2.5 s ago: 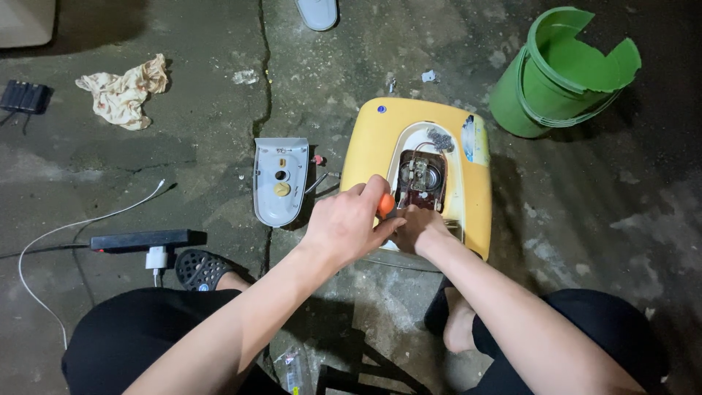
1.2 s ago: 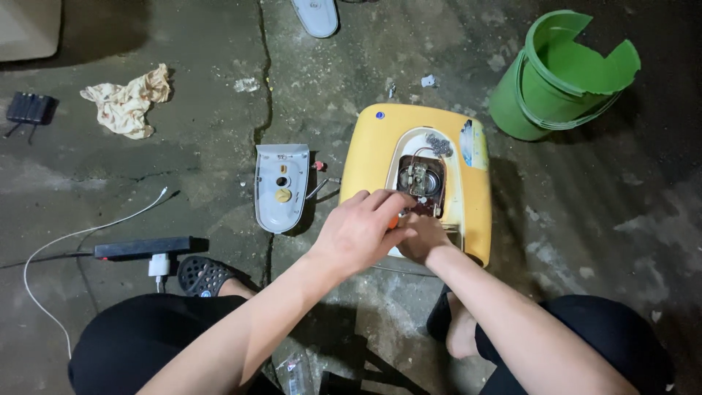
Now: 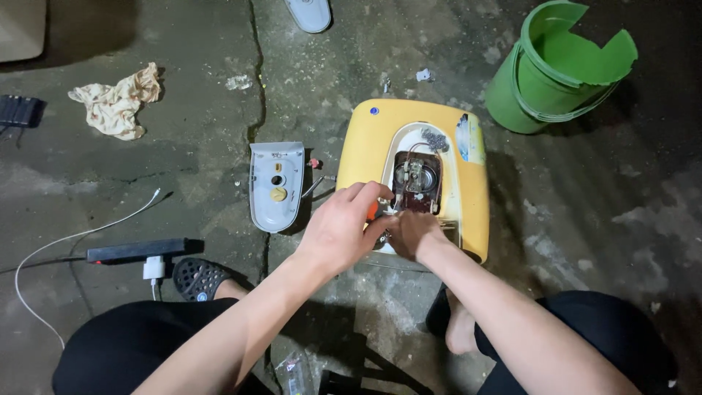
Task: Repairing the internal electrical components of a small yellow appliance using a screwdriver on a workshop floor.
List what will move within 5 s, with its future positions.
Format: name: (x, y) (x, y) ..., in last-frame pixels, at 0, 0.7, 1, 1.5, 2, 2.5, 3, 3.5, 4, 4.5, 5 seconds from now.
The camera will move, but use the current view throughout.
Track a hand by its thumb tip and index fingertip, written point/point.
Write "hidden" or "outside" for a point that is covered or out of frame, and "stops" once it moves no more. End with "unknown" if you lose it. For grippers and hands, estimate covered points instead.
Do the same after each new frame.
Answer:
orange-handled screwdriver: (374, 212) (380, 220) (380, 219) (384, 219) (385, 215) (386, 218) (384, 219) (386, 219) (385, 213) (384, 205) (383, 199)
left hand: (388, 222)/(388, 196) (396, 233)/(397, 207) (387, 230)/(395, 199) (391, 227)/(397, 202) (383, 227)/(398, 196) (382, 230)/(398, 198) (387, 224)/(397, 191) (381, 223)/(400, 190) (373, 220)/(394, 179) (379, 216)/(395, 172) (384, 219)/(389, 177)
right hand: (392, 225)/(403, 237) (397, 233)/(405, 236) (397, 237)/(403, 237) (393, 238)/(404, 224) (398, 231)/(405, 229) (391, 227)/(404, 230) (396, 231)/(404, 228) (394, 233)/(404, 225) (399, 217)/(395, 206) (407, 220)/(387, 181) (418, 219)/(385, 157)

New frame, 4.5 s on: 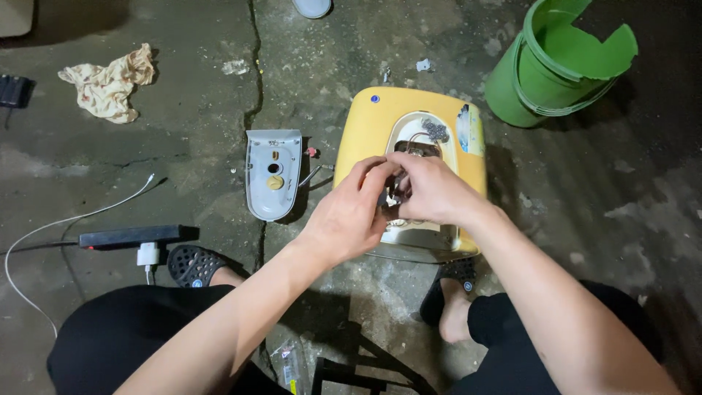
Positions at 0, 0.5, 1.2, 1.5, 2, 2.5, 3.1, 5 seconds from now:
left hand: (379, 209)/(397, 164) (385, 213)/(390, 169) (378, 209)/(391, 170) (381, 211)/(389, 173) (385, 216)/(384, 184) (392, 218)/(377, 187) (392, 222)/(404, 195) (392, 220)/(384, 182)
right hand: (408, 214)/(388, 173) (419, 212)/(387, 149) (417, 211)/(379, 154) (421, 211)/(381, 156) (421, 216)/(380, 170) (405, 218)/(404, 207) (407, 227)/(395, 205) (393, 219)/(401, 224)

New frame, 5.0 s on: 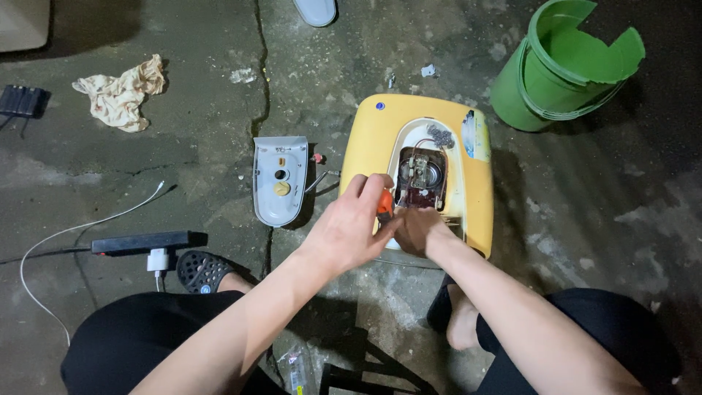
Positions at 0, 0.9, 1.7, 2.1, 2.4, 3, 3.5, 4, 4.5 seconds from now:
orange-handled screwdriver: (385, 205) (393, 210) (391, 211) (388, 210) (389, 212) (389, 212) (385, 212) (329, 151) (278, 129)
left hand: (395, 224)/(387, 186) (394, 229)/(404, 182) (386, 223)/(405, 182) (383, 226)/(403, 179) (391, 229)/(400, 181) (385, 224)/(401, 183) (388, 223)/(399, 182) (326, 142)/(297, 100) (247, 103)/(209, 97)
right hand: (397, 224)/(405, 229) (394, 227)/(408, 234) (395, 230)/(408, 225) (393, 234)/(402, 233) (394, 232)/(402, 233) (391, 233)/(399, 233) (396, 227)/(403, 230) (413, 186)/(403, 179) (443, 139)/(438, 136)

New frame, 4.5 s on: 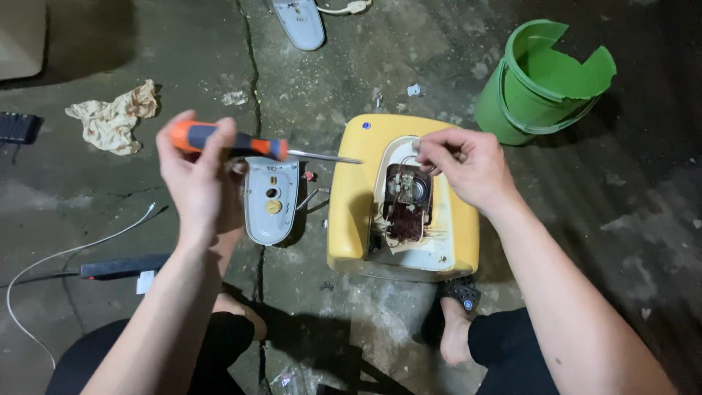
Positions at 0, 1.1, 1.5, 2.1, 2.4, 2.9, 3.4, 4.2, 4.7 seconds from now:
orange-handled screwdriver: (263, 147) (310, 189) (277, 180) (253, 206) (253, 152) (351, 121) (376, 181) (393, 209) (400, 206)
small metal screw: (417, 145) (341, 180) hidden hidden hidden hidden hidden hidden hidden
left hand: (232, 124)/(195, 119) (348, 194)/(332, 176) (294, 192)/(284, 180) (257, 216)/(253, 205) (261, 158)/(252, 150) (366, 116)/(321, 56) (378, 195)/(369, 138) (388, 223)/(400, 199) (393, 220)/(403, 196)
right hand: (423, 152)/(419, 150) (346, 178)/(355, 204) (372, 144)/(374, 167) (431, 177)/(435, 164) (421, 174)/(425, 163) (425, 199)/(418, 195) (398, 219)/(391, 217) (389, 231)/(400, 236) (387, 228)/(397, 234)

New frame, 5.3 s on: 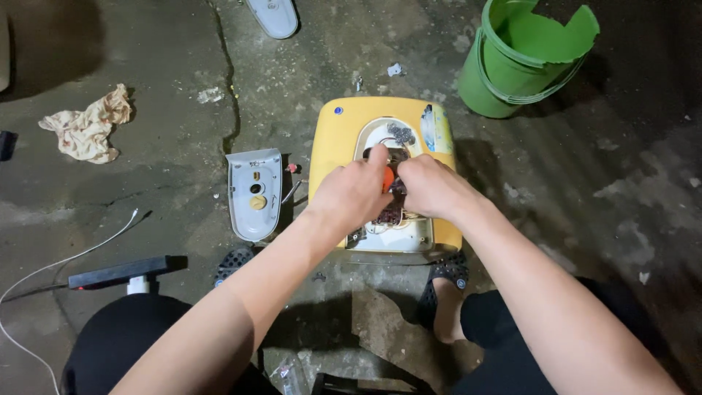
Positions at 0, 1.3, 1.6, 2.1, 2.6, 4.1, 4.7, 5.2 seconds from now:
left hand: (388, 197)/(375, 168) (376, 199)/(386, 173) (387, 192)/(381, 166) (374, 206)/(388, 180) (401, 199)/(383, 174) (378, 191)/(359, 170) (375, 189)/(374, 175) (380, 201)/(377, 177)
right hand: (413, 195)/(413, 197) (386, 214)/(390, 206) (390, 217)/(391, 209) (390, 217)/(394, 208) (385, 220)/(384, 207) (407, 181)/(390, 171) (408, 193)/(399, 190) (423, 185)/(401, 179)

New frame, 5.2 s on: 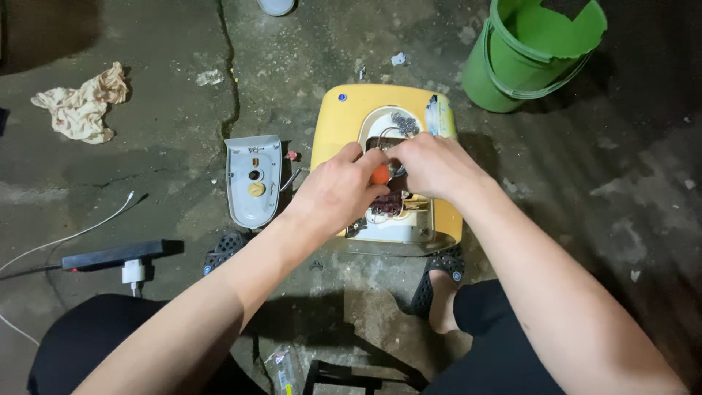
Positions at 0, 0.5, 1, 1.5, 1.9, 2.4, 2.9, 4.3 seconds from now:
orange-handled screwdriver: (381, 176) (386, 181) (385, 179) (381, 181) (379, 182) (358, 171) (370, 174) (394, 180)
left hand: (381, 189)/(378, 164) (399, 205)/(380, 161) (392, 194)/(384, 168) (385, 189)/(380, 156) (360, 202)/(371, 175) (368, 181)/(353, 168) (378, 181)/(364, 166) (378, 191)/(404, 157)
right hand: (425, 173)/(402, 167) (404, 201)/(407, 199) (381, 197)/(388, 193) (376, 205)/(383, 200) (386, 199)/(388, 199) (400, 195)/(404, 180) (401, 197)/(390, 189) (385, 200)/(396, 189)

